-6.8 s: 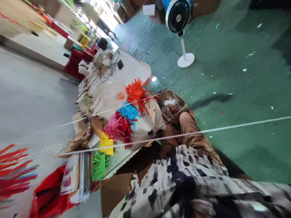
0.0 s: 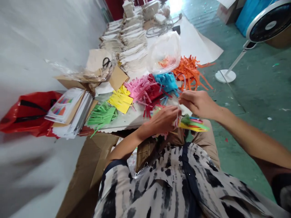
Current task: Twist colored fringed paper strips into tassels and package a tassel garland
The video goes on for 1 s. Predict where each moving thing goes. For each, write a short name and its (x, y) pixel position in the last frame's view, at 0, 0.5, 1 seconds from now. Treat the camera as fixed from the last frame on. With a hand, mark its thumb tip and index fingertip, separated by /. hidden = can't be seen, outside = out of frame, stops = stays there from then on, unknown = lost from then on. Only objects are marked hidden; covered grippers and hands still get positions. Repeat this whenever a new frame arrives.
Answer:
multicolored paper tassel garland with white ribbon: (175, 121) (165, 130) (154, 123)
left hand: (171, 118)/(177, 115) (166, 124)/(171, 122) (154, 119)/(157, 113)
right hand: (180, 108)/(181, 112) (169, 118)/(174, 121) (160, 127)/(160, 128)

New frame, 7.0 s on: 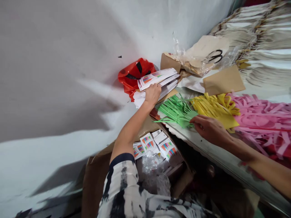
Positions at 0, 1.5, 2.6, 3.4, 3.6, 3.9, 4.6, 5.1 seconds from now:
flat white printed packaging boxes: (157, 79) outside hidden outside hidden outside outside hidden
left hand: (157, 89)/(159, 90) outside unknown
right hand: (196, 123)/(190, 124) outside outside unknown

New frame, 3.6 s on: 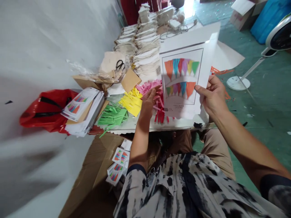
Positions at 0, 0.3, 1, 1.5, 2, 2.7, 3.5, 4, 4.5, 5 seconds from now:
flat white printed packaging boxes: (186, 78) (183, 95) (182, 108) (202, 116) (206, 117) (203, 118) (203, 119) (203, 116) (202, 115) (200, 113)
left hand: (155, 88)/(160, 87) (147, 88)/(160, 96) (171, 101)/(168, 97) (200, 106)/(196, 102) (207, 103)/(203, 99) (202, 99)/(197, 97) (205, 101)/(200, 97) (203, 101)/(200, 96) (202, 100)/(198, 95) (206, 96)/(202, 92)
right hand: (193, 87)/(202, 81) (191, 93)/(194, 91) (191, 100)/(194, 100) (207, 99)/(209, 96) (214, 99)/(218, 92) (225, 96)/(218, 95) (206, 105)/(205, 101) (210, 99)/(214, 101) (212, 96)/(210, 100) (209, 102)/(211, 96)

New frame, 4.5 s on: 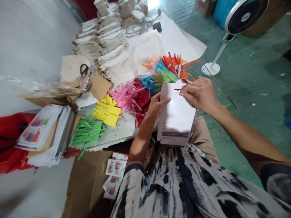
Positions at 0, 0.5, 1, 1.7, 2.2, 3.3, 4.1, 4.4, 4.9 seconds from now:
flat white printed packaging boxes: (176, 113) (175, 111) (179, 109) (179, 111) (182, 112) (183, 119) (187, 129) (180, 119) (181, 118)
left hand: (172, 98)/(169, 94) (175, 94)/(172, 90) (175, 93)/(172, 89) (176, 96)/(170, 88) (172, 100)/(170, 90) (175, 105)/(168, 95) (178, 105)/(179, 104) (165, 102)/(165, 100) (163, 103)/(163, 102)
right hand: (181, 93)/(182, 96) (181, 98)/(182, 92) (179, 91)/(183, 84) (184, 97)/(182, 87) (184, 93)/(185, 91) (174, 97)/(176, 96) (171, 103)/(177, 101) (191, 93)/(184, 89) (188, 103)/(185, 106)

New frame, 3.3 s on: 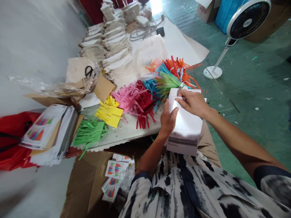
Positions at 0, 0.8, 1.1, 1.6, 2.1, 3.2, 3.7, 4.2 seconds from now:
flat white printed packaging boxes: (186, 122) (189, 131) (183, 122) (183, 121) (183, 118) (189, 115) (189, 119) (189, 120)
left hand: (177, 108)/(170, 97) (180, 108)/(181, 107) (167, 104)/(167, 102) (165, 105)/(165, 104) (167, 106)/(167, 105) (172, 106)/(164, 107) (170, 106)/(164, 111) (172, 108)/(166, 111)
right hand: (176, 99)/(179, 99) (173, 105)/(180, 104) (194, 96)/(187, 92) (191, 106)/(187, 108) (197, 102)/(190, 103) (203, 102)/(204, 97) (201, 102)/(204, 101) (203, 105)/(206, 105)

